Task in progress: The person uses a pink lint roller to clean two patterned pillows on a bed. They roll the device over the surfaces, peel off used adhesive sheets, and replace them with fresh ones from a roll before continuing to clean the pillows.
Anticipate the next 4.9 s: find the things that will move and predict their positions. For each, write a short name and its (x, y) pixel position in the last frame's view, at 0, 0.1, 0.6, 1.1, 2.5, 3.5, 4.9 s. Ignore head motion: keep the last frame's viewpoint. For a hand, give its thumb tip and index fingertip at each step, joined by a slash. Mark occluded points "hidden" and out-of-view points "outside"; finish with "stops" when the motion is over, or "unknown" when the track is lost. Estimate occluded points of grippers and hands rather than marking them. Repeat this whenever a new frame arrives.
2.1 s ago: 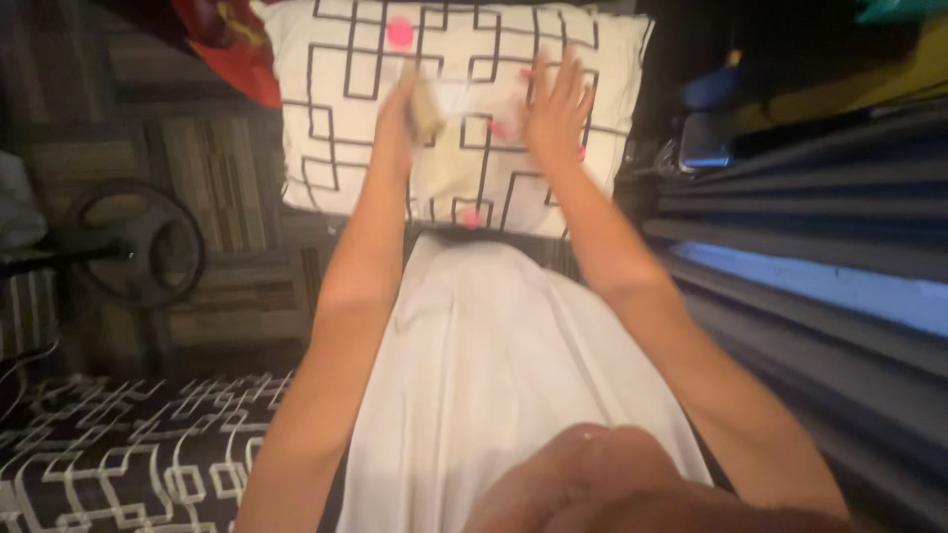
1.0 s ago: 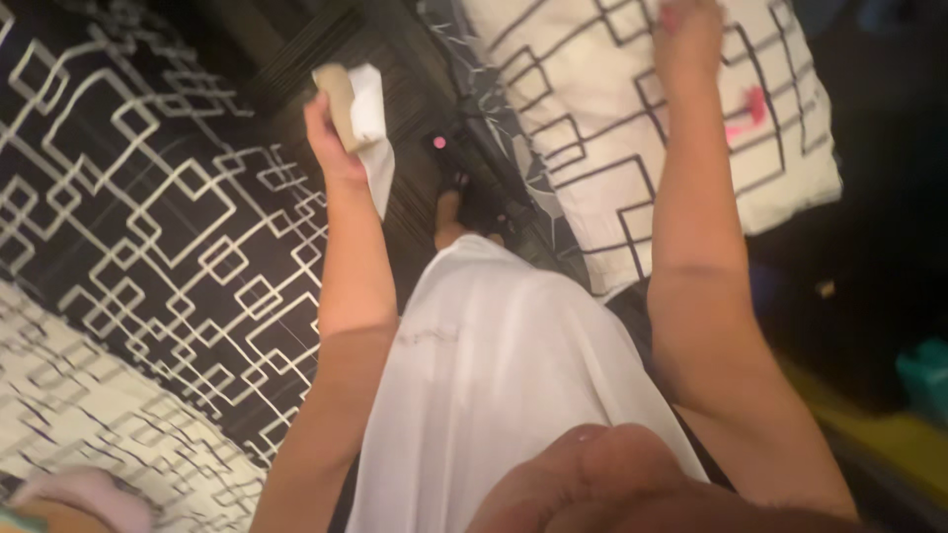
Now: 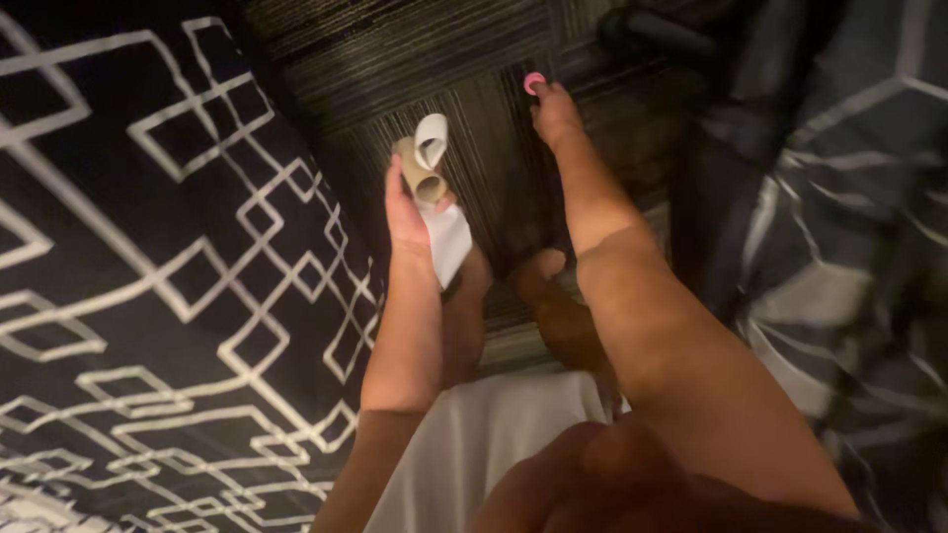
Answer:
used cardboard core with white sheet: (425, 175) (431, 160) (427, 182) (682, 228) outside (759, 383) hidden
pink round end cap: (533, 83) (534, 89) (535, 129) outside outside stops
left hand: (393, 155)/(415, 150) (402, 144)/(423, 142) (399, 165)/(422, 160) (662, 206)/(689, 125) outside (750, 387)/(760, 368) (752, 409)/(757, 387)
right hand: (537, 107)/(531, 85) (532, 105)/(528, 74) (522, 134)/(539, 115) outside outside (763, 404)/(757, 383) (751, 475)/(744, 482)

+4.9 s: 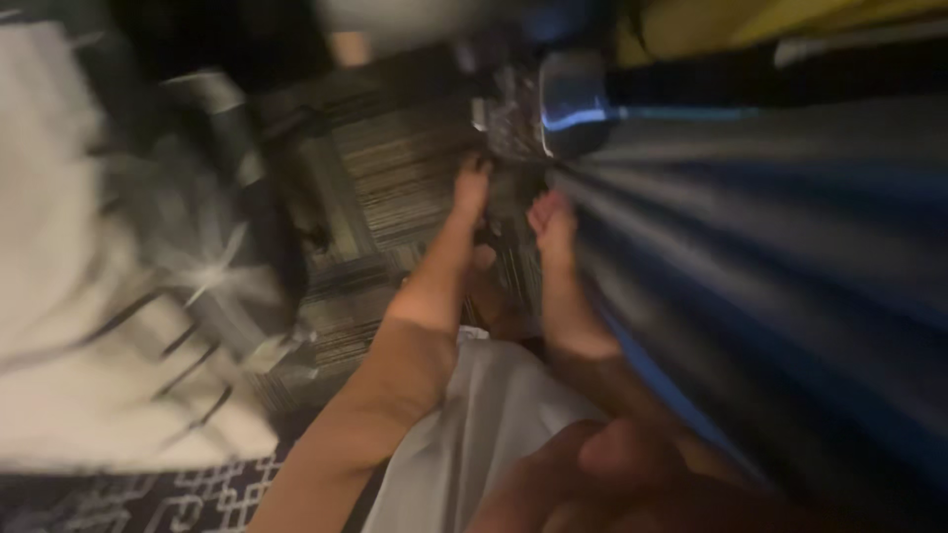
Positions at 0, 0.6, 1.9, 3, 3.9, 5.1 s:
left hand: (494, 148)/(480, 132) (96, 358)/(63, 283) outside outside unknown
right hand: (550, 176)/(556, 188) (217, 64)/(192, 19) outside outside unknown

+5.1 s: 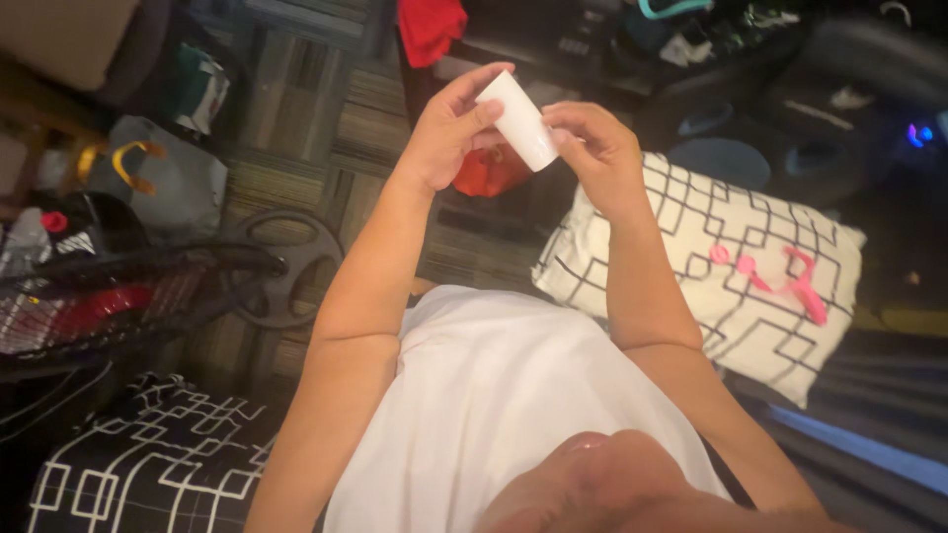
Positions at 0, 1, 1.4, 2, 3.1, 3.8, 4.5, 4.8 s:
white lint roller refill: (518, 120) (485, 206) (488, 223) (523, 248) (524, 255) (553, 275) (649, 280) (697, 287)
left hand: (499, 104)/(507, 65) (488, 169)/(483, 164) (486, 172)/(494, 190) (507, 203)/(500, 199) (491, 237)/(521, 219) (524, 251)/(553, 239) (608, 259)/(643, 245) (687, 271)/(681, 248)
right hand: (552, 134)/(547, 118) (498, 244)/(509, 212) (503, 246)/(507, 226) (521, 266)/(542, 241) (537, 283)/(554, 254) (563, 302)/(583, 277) (666, 310)/(685, 285) (698, 317)/(718, 296)

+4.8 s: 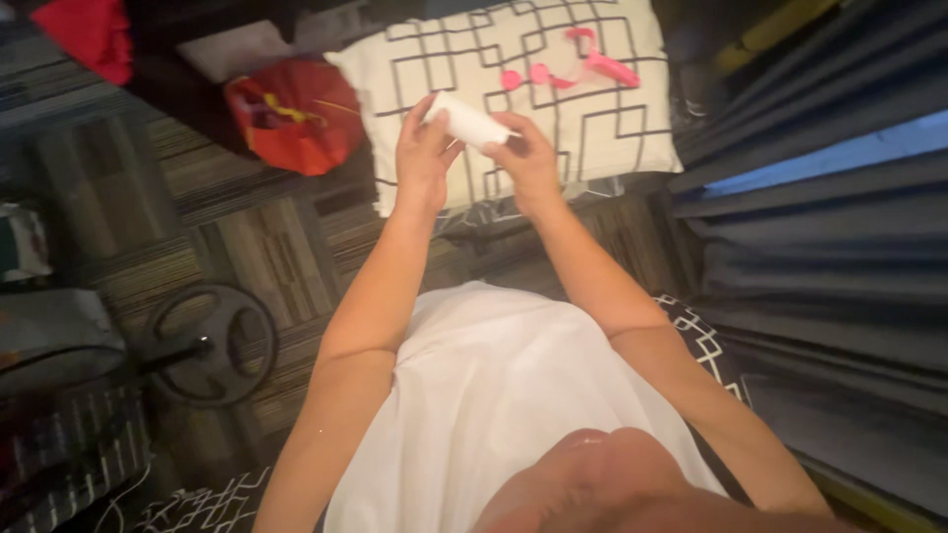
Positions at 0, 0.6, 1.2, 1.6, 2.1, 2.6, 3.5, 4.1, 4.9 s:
white lint roller refill: (470, 123) (469, 110) (455, 59) (496, 20) outside outside outside outside (518, 4)
pink round end cap: (539, 73) (539, 73) (543, 70) outside outside outside outside outside outside
left hand: (442, 113)/(436, 95) (444, 110)/(445, 105) (426, 55)/(437, 57) (471, 19)/(470, 23) outside outside outside outside outside
right hand: (488, 149)/(495, 118) (533, 109)/(533, 88) (543, 86)/(542, 78) outside (537, 2)/outside (543, 0)/outside outside outside (628, 3)/outside

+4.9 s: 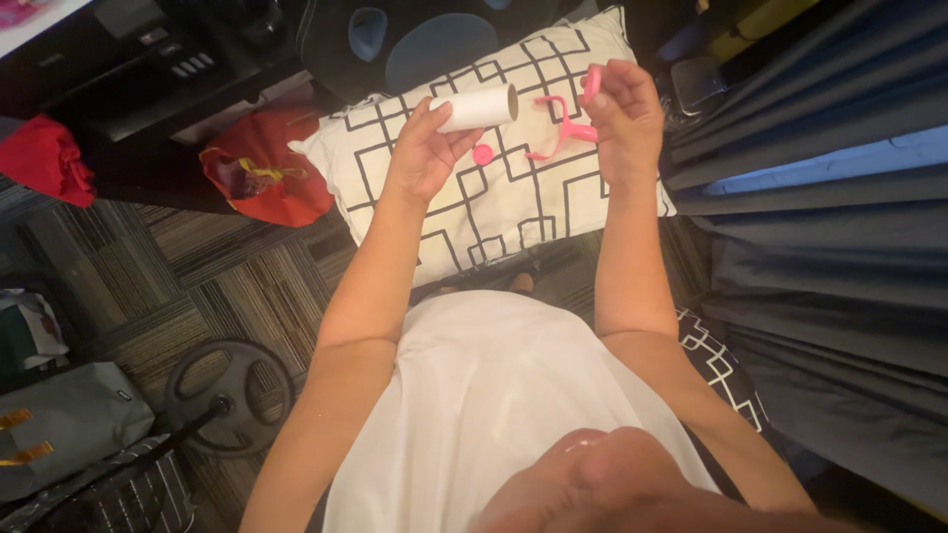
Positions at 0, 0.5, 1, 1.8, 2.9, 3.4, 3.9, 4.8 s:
white lint roller refill: (476, 108) (478, 115) (477, 120) (481, 164) (532, 184) (454, 203) (455, 228) (459, 233)
pink round end cap: (483, 154) (483, 154) (483, 154) (483, 154) (483, 154) (483, 154) (474, 149) (472, 246)
pink round end cap: (592, 83) (559, 105) (520, 113) (512, 152) hidden hidden hidden hidden
left hand: (444, 108)/(445, 100) (447, 114)/(454, 101) (449, 118)/(452, 108) (459, 163)/(462, 159) (555, 178)/(543, 173) (490, 213)/(449, 198) (480, 236)/(450, 225) (483, 251)/(455, 217)
right hand: (594, 98)/(614, 64) (553, 122)/(583, 76) (523, 129)/(551, 80) (517, 162)/(513, 140) (559, 207)/(563, 177) (535, 123)/(525, 117) (471, 146)/(457, 140) (482, 235)/(464, 221)

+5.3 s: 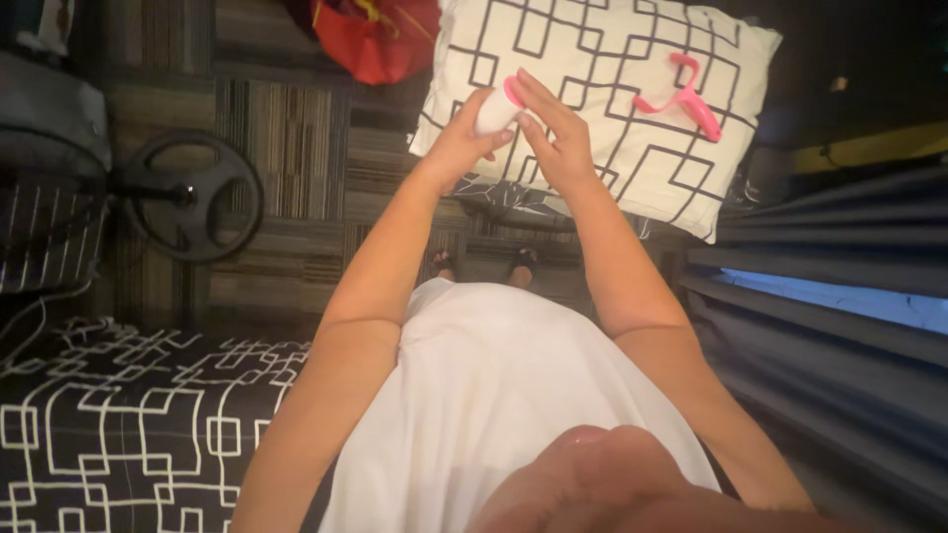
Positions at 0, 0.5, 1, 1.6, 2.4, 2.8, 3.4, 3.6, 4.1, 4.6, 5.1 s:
white lint roller refill: (499, 108) (435, 73) (333, 121) (454, 118) (553, 144) (551, 122) (421, 179) (344, 240) (342, 335) (421, 337) (431, 326)
pink lint roller handle: (689, 101) (689, 101) (689, 101) (689, 101) (676, 91) (643, 113) (651, 89) (666, 86) (666, 86) hidden hidden
pink round end cap: (514, 92) (442, 52) (325, 99) (458, 101) (576, 131) hidden hidden hidden hidden hidden hidden
left hand: (512, 134)/(506, 97) (449, 98)/(435, 67) (352, 136)/(331, 115) (469, 133)/(452, 112) (573, 162)/(551, 129) (567, 127)/(550, 113) (418, 180)/(395, 166) (333, 242)/(316, 231) (324, 342)/(329, 329) (408, 345)/(413, 333) (419, 332)/(421, 325)
right hand: (519, 119)/(515, 83) (490, 75)/(493, 31) (418, 160)/(389, 131) (615, 229)/(618, 228) (666, 83)/(704, 48) (643, 102)/(647, 71) (651, 87)/(673, 52) (558, 124)/(559, 95) (428, 259)/(417, 262) (446, 290)/(442, 292) (438, 298)/(435, 300)

